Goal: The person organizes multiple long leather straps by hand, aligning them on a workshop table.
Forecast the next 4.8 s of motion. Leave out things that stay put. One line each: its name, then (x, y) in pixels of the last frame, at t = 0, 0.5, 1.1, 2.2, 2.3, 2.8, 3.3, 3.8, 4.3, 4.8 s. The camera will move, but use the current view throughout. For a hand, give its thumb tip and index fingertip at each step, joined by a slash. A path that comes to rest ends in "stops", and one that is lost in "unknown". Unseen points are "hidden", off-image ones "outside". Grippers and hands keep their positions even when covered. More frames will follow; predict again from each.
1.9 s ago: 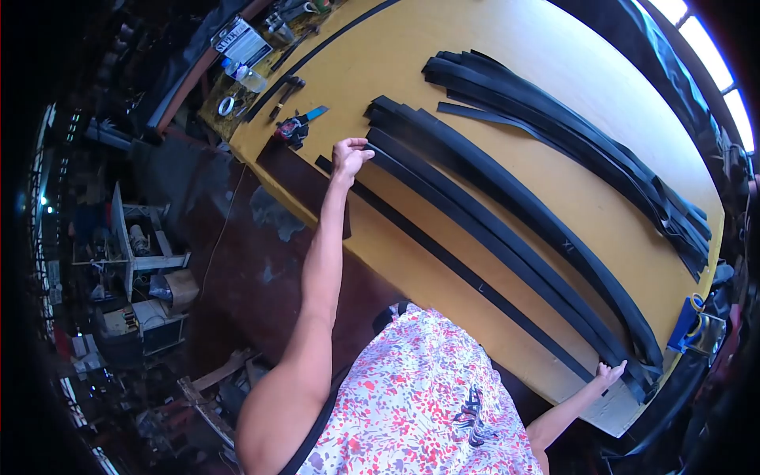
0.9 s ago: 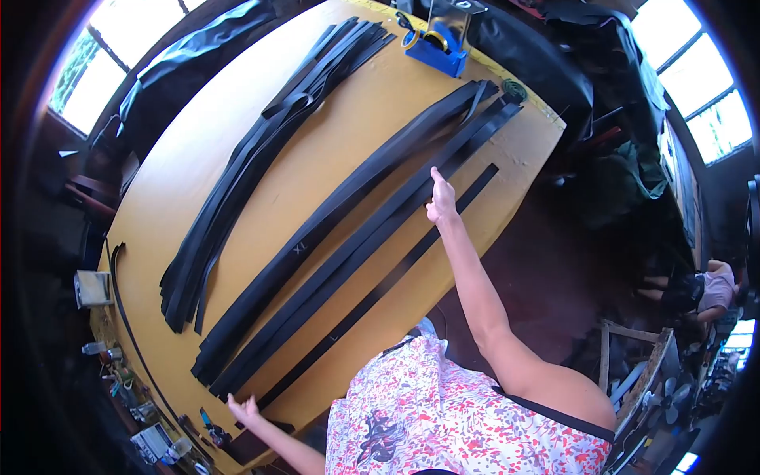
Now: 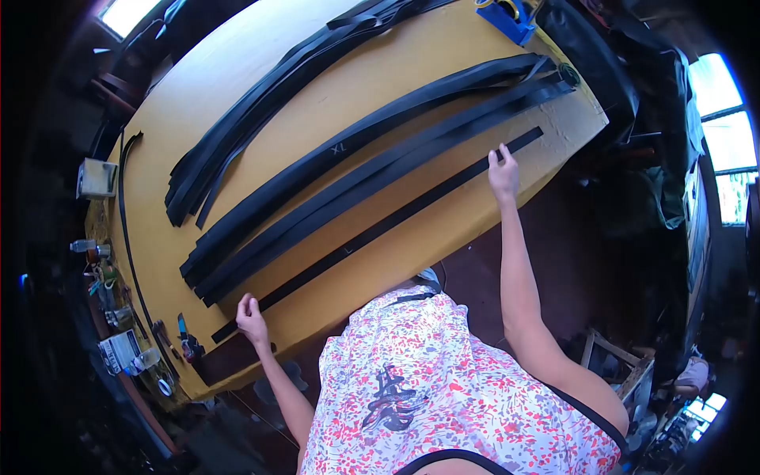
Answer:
bundle of long black leather straps: (268, 95) (268, 95) (268, 95) (291, 83) (289, 82) (263, 108) (239, 106) (241, 113) (256, 99) (270, 87)
left hand: (252, 299)/(247, 293) (263, 298)/(255, 290) (366, 254)/(352, 228) (282, 95)/(277, 88) (280, 94)/(277, 89) (220, 173)/(217, 165) (180, 179)/(179, 178) (182, 190)/(183, 185) (190, 179)/(188, 170) (211, 155)/(205, 147)
right hand: (488, 150)/(504, 143) (456, 186)/(478, 166) (379, 200)/(361, 211) (308, 73)/(305, 71) (297, 73)/(289, 66) (295, 83)/(288, 82) (288, 49)/(288, 48) (281, 75)/(274, 67) (281, 84)/(270, 74) (280, 87)/(272, 77)

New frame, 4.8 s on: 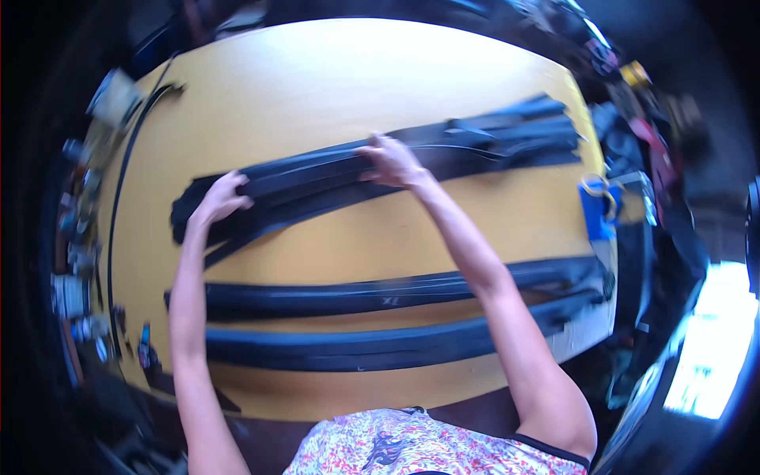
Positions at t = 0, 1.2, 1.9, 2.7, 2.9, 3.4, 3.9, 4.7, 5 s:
bundle of long black leather straps: (350, 163) (333, 166) (333, 167) (330, 168) (328, 172) (309, 183) (281, 170) (307, 172) (296, 175)
left hand: (246, 206)/(244, 186) (245, 191)/(244, 172) (242, 184)/(246, 171) (248, 190)/(247, 172) (241, 191)/(239, 174) (180, 215)/(180, 207) (194, 218)/(188, 199) (234, 207)/(230, 187) (222, 173)/(217, 156)
right hand: (362, 176)/(360, 152) (368, 177)/(362, 154) (365, 177)/(362, 154) (272, 195)/(265, 169) (270, 173)/(269, 167) (274, 204)/(274, 184) (274, 187)/(274, 163) (321, 165)/(322, 158) (316, 183)/(315, 161)

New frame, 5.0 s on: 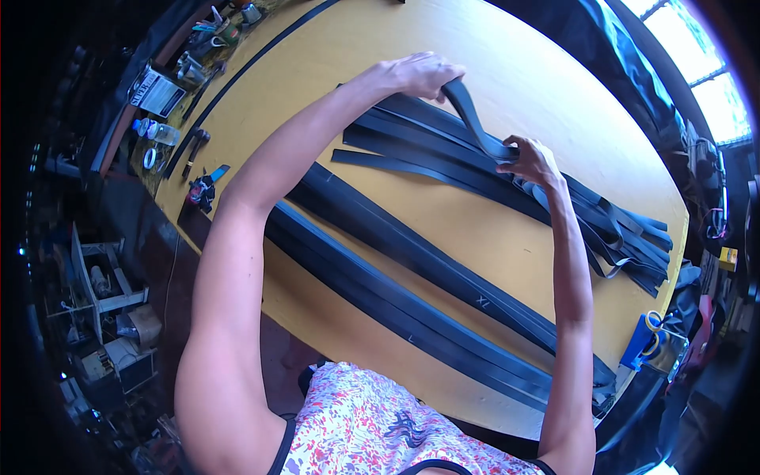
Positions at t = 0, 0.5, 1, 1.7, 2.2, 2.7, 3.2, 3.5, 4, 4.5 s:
bundle of long black leather straps: (501, 152) (517, 156) (517, 179) (517, 178) (525, 181) (534, 191) (509, 192) (516, 193) (499, 200) (501, 193)
left hand: (441, 99)/(446, 82) (392, 106)/(399, 105) (396, 137)/(402, 120) (385, 141)/(394, 123) (376, 110)/(385, 108) (387, 153)/(391, 135) (397, 135)/(401, 122) (415, 136)/(412, 107) (374, 168)/(373, 150) (386, 136)/(393, 120)
right hand: (501, 168)/(508, 151) (587, 191)/(588, 179) (673, 247)/(675, 232) (707, 273)/(710, 259) (690, 285)/(694, 273) (706, 287)/(709, 272) (607, 212)/(616, 198) (450, 170)/(463, 130) (423, 182)/(432, 163) (440, 154)/(443, 138)

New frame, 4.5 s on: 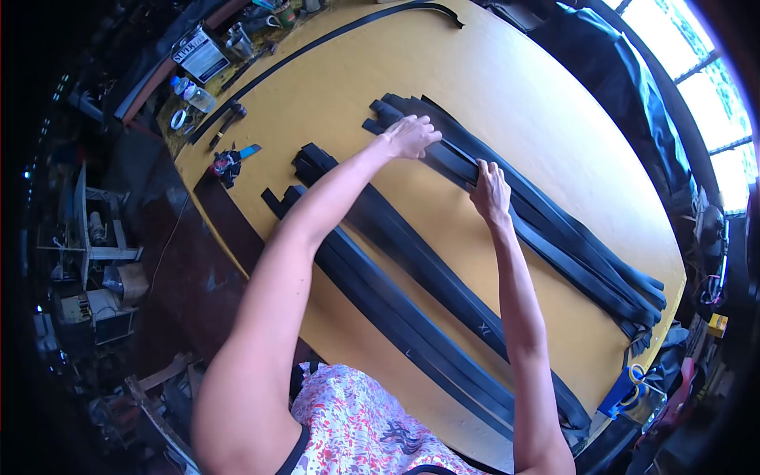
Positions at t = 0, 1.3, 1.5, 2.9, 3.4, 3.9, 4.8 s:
bundle of long black leather straps: (520, 229) (498, 217) (505, 223) hidden hidden hidden hidden
left hand: (424, 153)/(434, 140) (399, 141)/(409, 139) (396, 156)/(404, 145) unknown
right hand: (471, 182)/(477, 168) (456, 182)/(457, 172) (455, 184)/(458, 172) unknown

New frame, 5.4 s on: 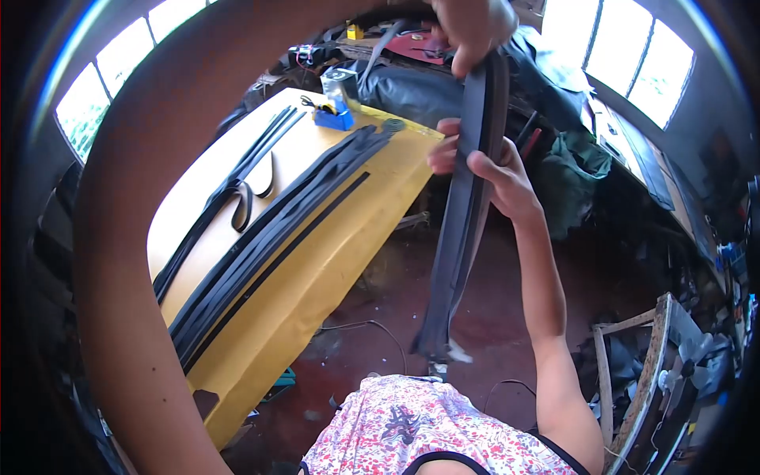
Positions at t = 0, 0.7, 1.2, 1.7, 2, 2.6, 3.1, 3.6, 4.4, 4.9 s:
bundle of long black leather straps: (481, 119) (464, 155) (466, 145) (467, 173) (441, 196) (389, 225) (419, 220) (400, 228) (253, 277) (205, 324)
left hand: (446, 81)/(448, 63) (445, 183)/(417, 165) (461, 187)/(442, 183) (450, 217)/(445, 189) (440, 260)/(430, 228) (371, 341)/(349, 299) (293, 410)/(269, 366) outside/(182, 436) unknown
right hand: (473, 167)/(448, 131) (474, 182)/(477, 174) (477, 172)/(470, 157) (454, 240)/(447, 226) (421, 249)/(412, 236) (394, 274)/(394, 265) (434, 284)/(432, 271) (421, 304)/(419, 294) (404, 327)/(403, 316) (401, 278)/(398, 268)

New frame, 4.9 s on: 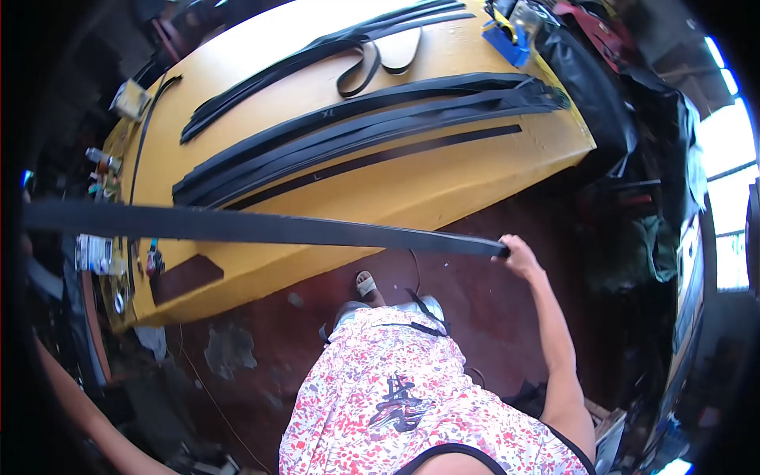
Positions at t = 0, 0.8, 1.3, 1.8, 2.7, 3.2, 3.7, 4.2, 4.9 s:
bundle of long black leather straps: (267, 228) (368, 180) (386, 188) (378, 238) (370, 198) (323, 212) (291, 224) (277, 231) (222, 255)
left hand: (66, 295)/(63, 258) (203, 262)/(204, 251) (201, 276)/(203, 266) (213, 277)/(213, 265) (205, 280)/(203, 260) (206, 273)/(203, 257) (207, 275)/(204, 260) (189, 283)/(187, 269) (181, 283)/(182, 276)
right hand: (495, 260)/(500, 249) (559, 150)/(552, 140) (550, 155)/(544, 144) (518, 159)/(506, 140) (490, 167)/(478, 146) (442, 183)/(429, 165) (369, 209)/(355, 192) (276, 247)/(266, 234) (199, 279)/(193, 272)

